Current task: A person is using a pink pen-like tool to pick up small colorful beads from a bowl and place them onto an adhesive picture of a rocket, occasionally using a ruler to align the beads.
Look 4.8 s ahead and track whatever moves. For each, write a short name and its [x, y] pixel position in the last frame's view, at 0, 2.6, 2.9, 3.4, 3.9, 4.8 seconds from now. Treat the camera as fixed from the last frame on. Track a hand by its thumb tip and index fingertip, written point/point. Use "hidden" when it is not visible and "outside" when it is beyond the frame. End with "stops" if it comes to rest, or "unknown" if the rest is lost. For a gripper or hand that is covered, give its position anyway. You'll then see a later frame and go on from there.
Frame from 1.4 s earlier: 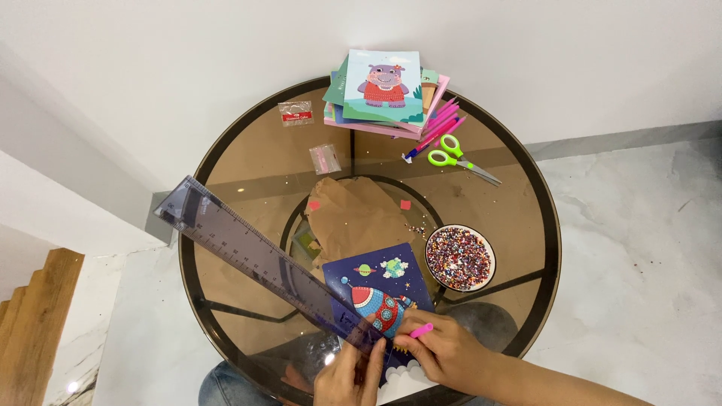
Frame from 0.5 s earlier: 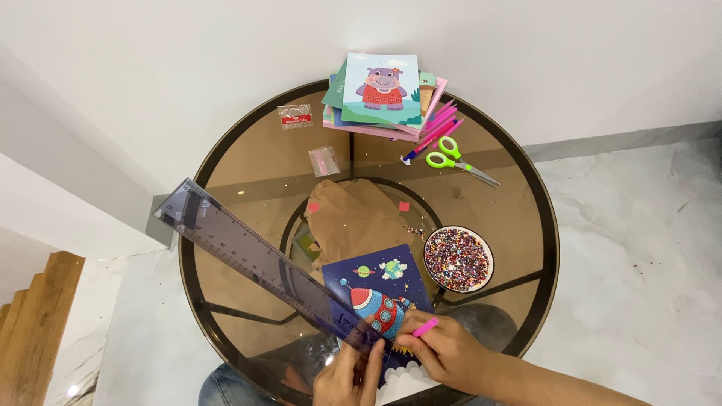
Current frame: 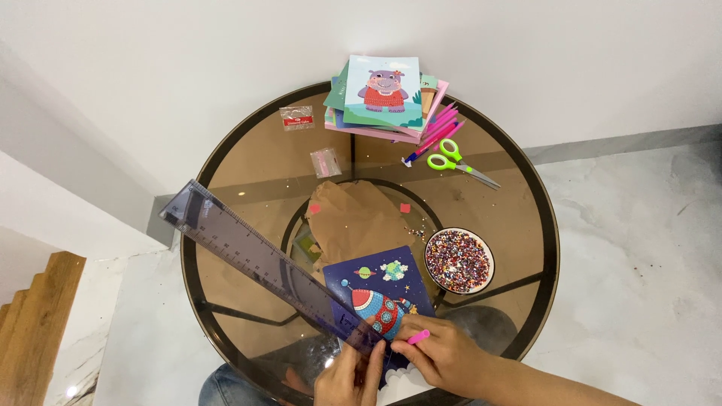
translucent purple ruler: [275, 274] [190, 332] [242, 273] [279, 263] stops
pink bead applicator pen: [415, 338] [524, 244] [466, 293] [434, 323] [430, 326] [429, 330]
left hand: [383, 348]/[370, 317] [315, 341]/[299, 325] [374, 339]/[367, 313] [389, 342]/[375, 309] stops
right hand: [396, 345]/[402, 345] [497, 239]/[485, 235] [446, 305]/[434, 312] [412, 329]/[410, 334] [408, 333]/[404, 334] [407, 335]/[403, 334]

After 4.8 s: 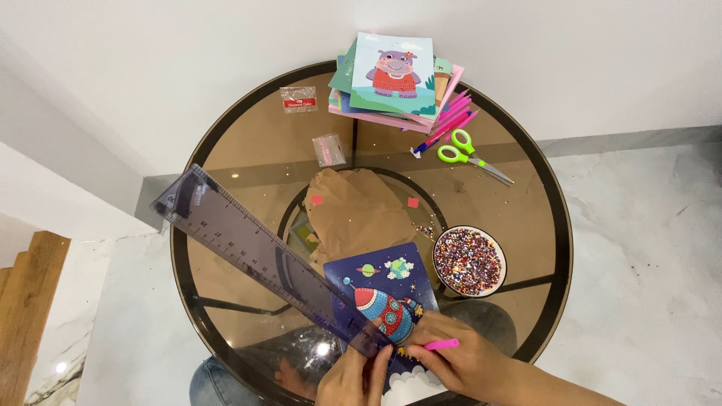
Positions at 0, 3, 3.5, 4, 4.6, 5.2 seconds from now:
translucent purple ruler: [273, 266] hidden hidden [220, 295] [270, 258] [279, 257]
pink bead applicator pen: [434, 345] [511, 239] [512, 237] [534, 236] [445, 304] [436, 318]
right hand: [411, 350]/[406, 348] [484, 241]/[486, 245] [489, 238]/[488, 244] [505, 229]/[495, 223] [423, 311]/[418, 319] [412, 323]/[412, 325]

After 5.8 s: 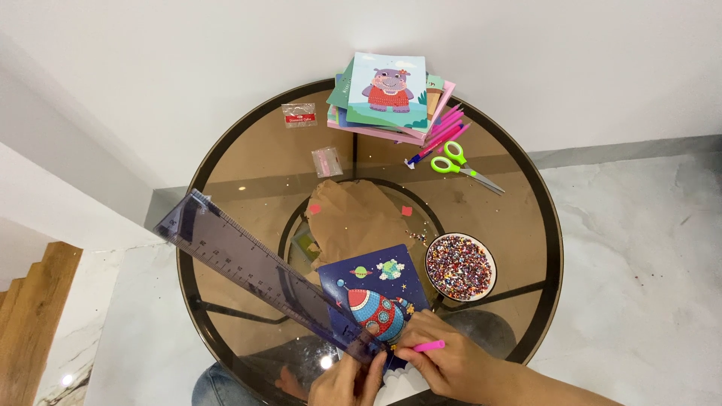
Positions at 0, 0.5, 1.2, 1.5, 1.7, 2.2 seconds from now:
translucent purple ruler: [272, 280] [271, 285] [269, 286] [269, 285] [267, 285] [208, 308]
pink bead applicator pen: [423, 347] [417, 354] [416, 356] [420, 350] [417, 357] [539, 299]
left hand: [385, 358]/[371, 325] [383, 359]/[370, 330] [383, 361]/[371, 331] [384, 361]/[371, 331] [382, 361]/[371, 330] [352, 351]/[337, 331]
right hand: [399, 351]/[400, 355] [393, 356]/[398, 359] [392, 357]/[394, 359] [400, 354]/[401, 358] [394, 360]/[396, 359] [504, 287]/[489, 277]

